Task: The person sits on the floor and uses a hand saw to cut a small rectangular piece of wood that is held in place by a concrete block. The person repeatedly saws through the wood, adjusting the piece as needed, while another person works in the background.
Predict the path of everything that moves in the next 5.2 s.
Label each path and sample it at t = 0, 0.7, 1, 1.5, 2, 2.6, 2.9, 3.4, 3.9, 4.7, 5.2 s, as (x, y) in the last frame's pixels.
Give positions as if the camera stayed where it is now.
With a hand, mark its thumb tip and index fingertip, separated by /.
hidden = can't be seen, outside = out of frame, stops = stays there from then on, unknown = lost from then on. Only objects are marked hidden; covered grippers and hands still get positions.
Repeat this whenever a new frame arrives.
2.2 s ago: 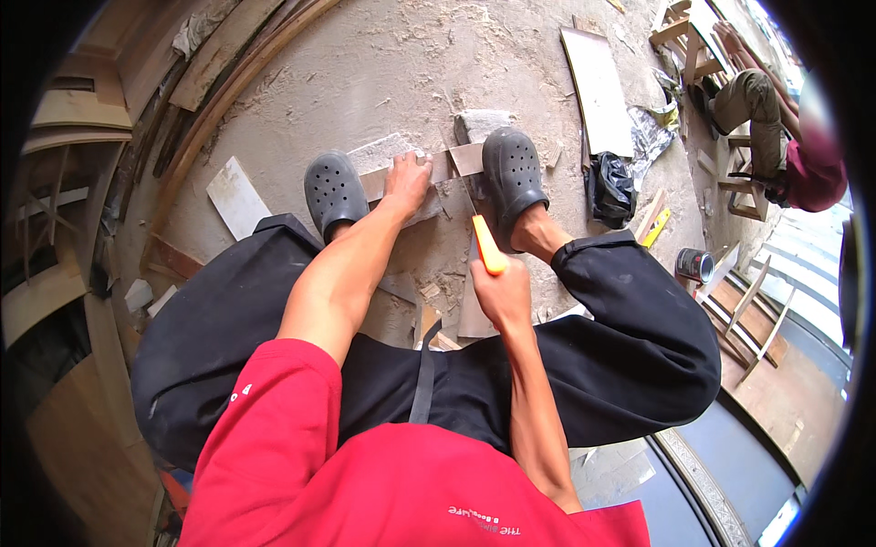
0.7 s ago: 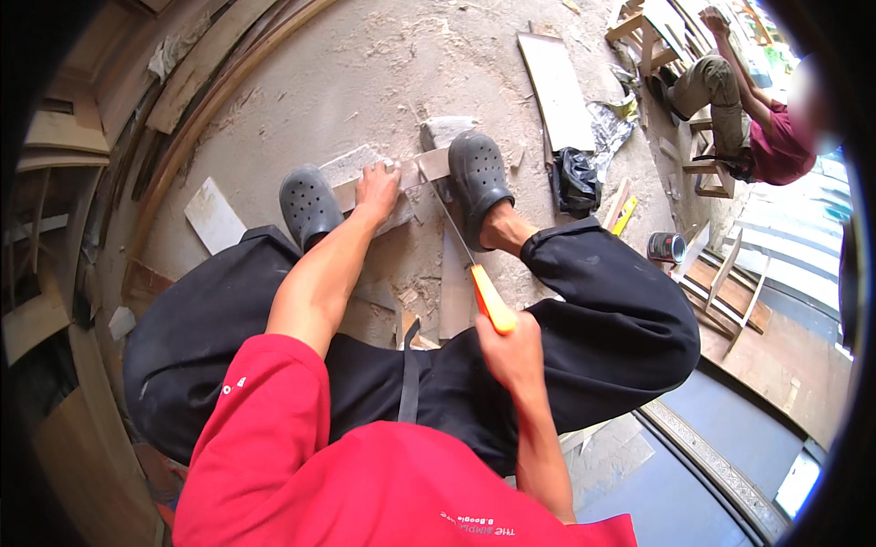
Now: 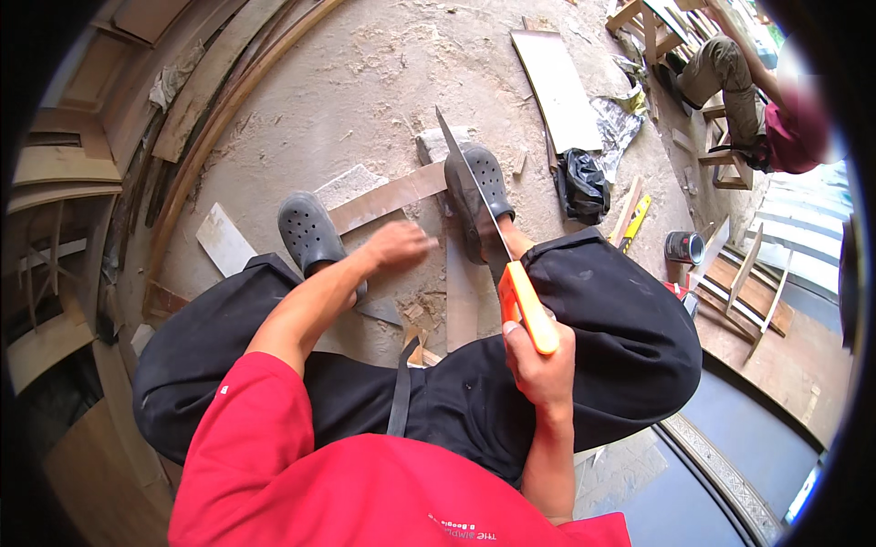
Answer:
hand saw with yellow-orange handle: (513, 268) (490, 263) (464, 267) (460, 289) (467, 286) (474, 291) (469, 280) (463, 279) (467, 282) (453, 280) (453, 246)
left hand: (418, 247)/(433, 233) (419, 248)/(420, 231) (399, 203)/(374, 175) (404, 205)/(385, 180) (408, 202)/(386, 177) unknown
right hand: (508, 327)/(512, 340) (488, 316)/(494, 328) (469, 313)/(478, 324) (463, 334)/(473, 342) (470, 336)/(481, 344) (475, 340)/(484, 346) (474, 330)/(483, 337) (468, 327)/(478, 330) (473, 331)/(482, 334) (458, 327)/(467, 331) (461, 291)/(471, 302)

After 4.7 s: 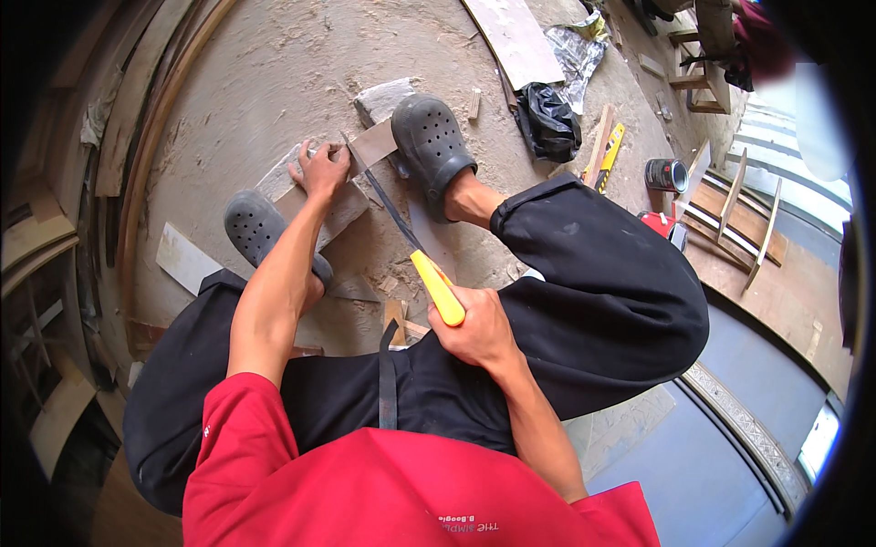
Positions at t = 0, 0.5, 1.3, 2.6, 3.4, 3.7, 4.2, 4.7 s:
hand saw with yellow-orange handle: (418, 256) (410, 219) (392, 203) (429, 254) (394, 230) (387, 228) (378, 229) (368, 234)
thin rectangular wood strip: (349, 160) (351, 160) (354, 161) (350, 161) (329, 151) (331, 150) stops
left hand: (346, 151)/(341, 150) (349, 163)/(321, 145) (363, 174)/(338, 152) (362, 176)/(337, 153) (339, 174)/(328, 152) (343, 170)/(319, 141) (352, 162)/(328, 139) (346, 162)/(327, 135)
right hand: (432, 308)/(444, 309) (428, 269)/(442, 278) (410, 247)/(428, 258) (440, 306)/(454, 313) (407, 278)/(425, 285) (400, 277)/(419, 287) (386, 286)/(404, 298) (372, 285)/(390, 296)

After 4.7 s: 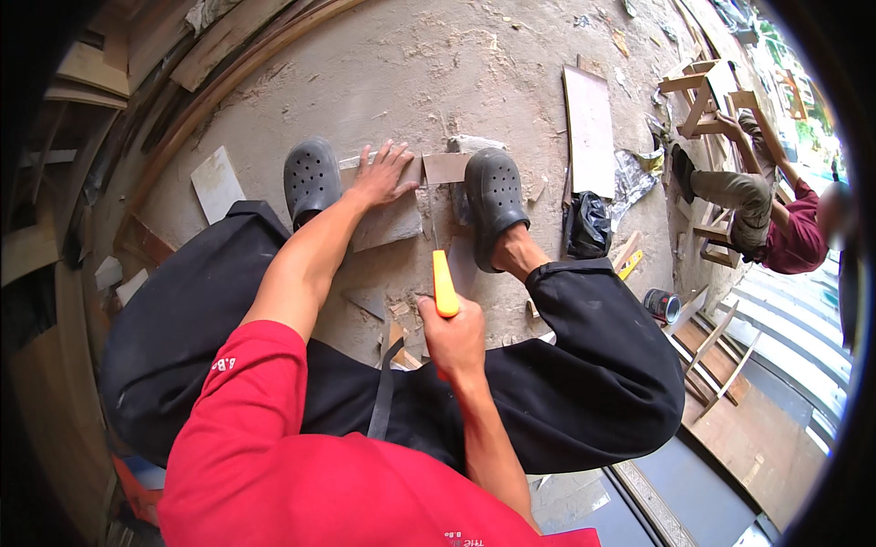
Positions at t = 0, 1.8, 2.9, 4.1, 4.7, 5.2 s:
hand saw with yellow-orange handle: (439, 256) (448, 278) (440, 268) (453, 278) (453, 295) (459, 281)
left hand: (414, 186)/(409, 154) (408, 183)/(395, 150) stops
right hand: (425, 299)/(431, 315) (441, 320)/(448, 331) (434, 303)/(440, 310) (448, 315)/(451, 317) (454, 332)/(455, 340) (454, 330)/(460, 338)

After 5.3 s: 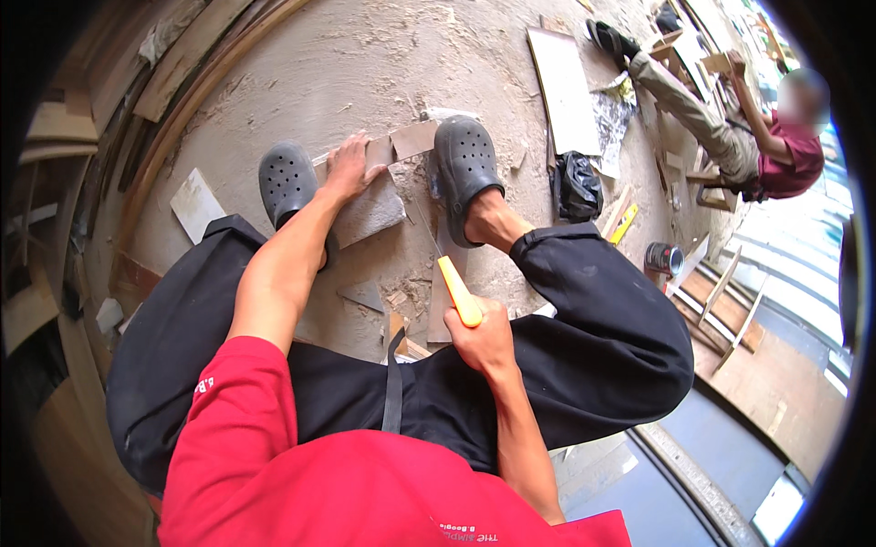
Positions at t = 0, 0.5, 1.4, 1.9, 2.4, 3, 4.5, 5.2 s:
hand saw with yellow-orange handle: (443, 261) (445, 250) (433, 222) (425, 216) (432, 235) (427, 241) (431, 249) (422, 240)
left hand: (384, 168)/(367, 136) (386, 170)/(368, 139) (385, 171)/(367, 140) (385, 172)/(368, 143) (386, 169)/(370, 141) (384, 181)/(373, 155) stops
right hand: (448, 311)/(456, 318) (449, 300)/(458, 310) (437, 268)/(448, 279) (428, 260)/(438, 269) (433, 279)/(441, 287) (428, 289)/(437, 304) (431, 289)/(438, 299) (420, 289)/(428, 299)

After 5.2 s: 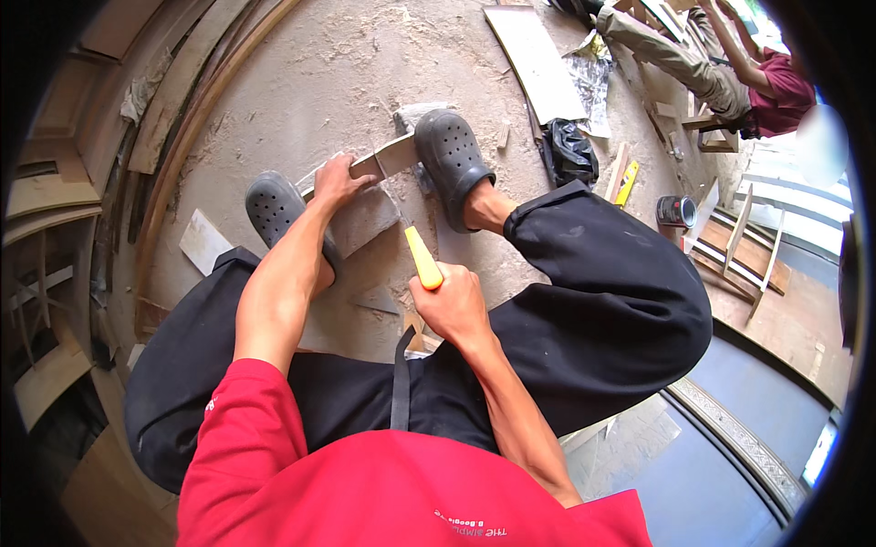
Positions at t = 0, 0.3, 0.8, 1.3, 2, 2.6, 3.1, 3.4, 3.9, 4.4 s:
hand saw with yellow-orange handle: (411, 232) (415, 234) (408, 228) (421, 229) (432, 243) (425, 247) (424, 269) (435, 259) (443, 247) (460, 270)
right hand: (416, 281)/(428, 290) (424, 281)/(434, 291) (418, 275)/(430, 284) (429, 279)/(439, 287) (444, 305)/(452, 313) (432, 292)/(444, 302) (432, 317)/(445, 324) (445, 308)/(458, 315) (450, 300)/(463, 313) (467, 331)/(477, 337)

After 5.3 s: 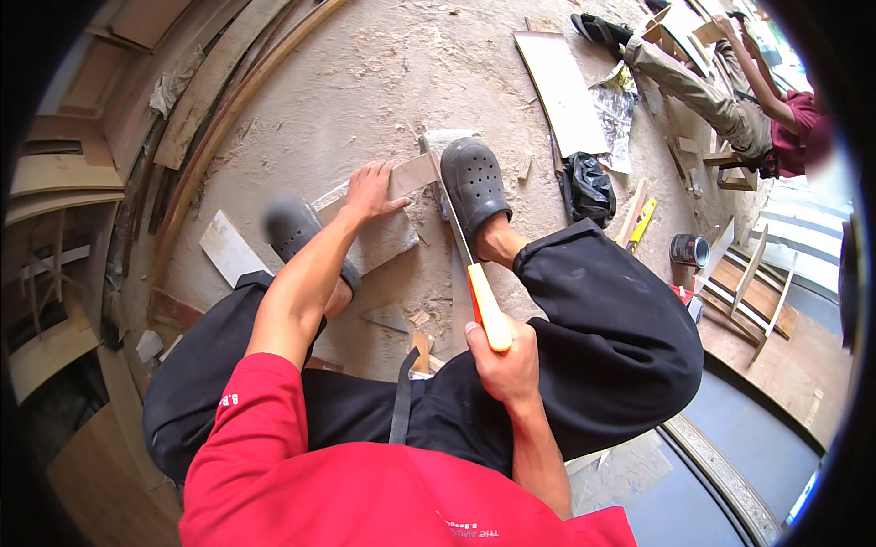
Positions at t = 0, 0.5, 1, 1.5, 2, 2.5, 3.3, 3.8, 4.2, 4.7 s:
hand saw with yellow-orange handle: (475, 269) (449, 273) (436, 277) (442, 269) (430, 251) (431, 241) (432, 280) (437, 286) (443, 288) (434, 258)
thin rectangular wood strip: (393, 183) (389, 195) (391, 194) (392, 188) (393, 190) (394, 189) (383, 192) (378, 193) (380, 189) (386, 187)
left hand: (403, 204)/(389, 163) (393, 204)/(372, 173) (399, 210)/(379, 179) (401, 205)/(383, 175) (400, 206)/(384, 177) (401, 207)/(385, 181) (389, 207)/(376, 181) stops
right hand: (471, 326)/(482, 339) (448, 325)/(460, 336) (441, 322)/(452, 332) (446, 314)/(459, 324) (437, 295)/(450, 305) (435, 287)/(446, 297) (433, 319)/(444, 324) (436, 322)/(442, 321) (442, 321)/(449, 319) (436, 299)/(444, 301)

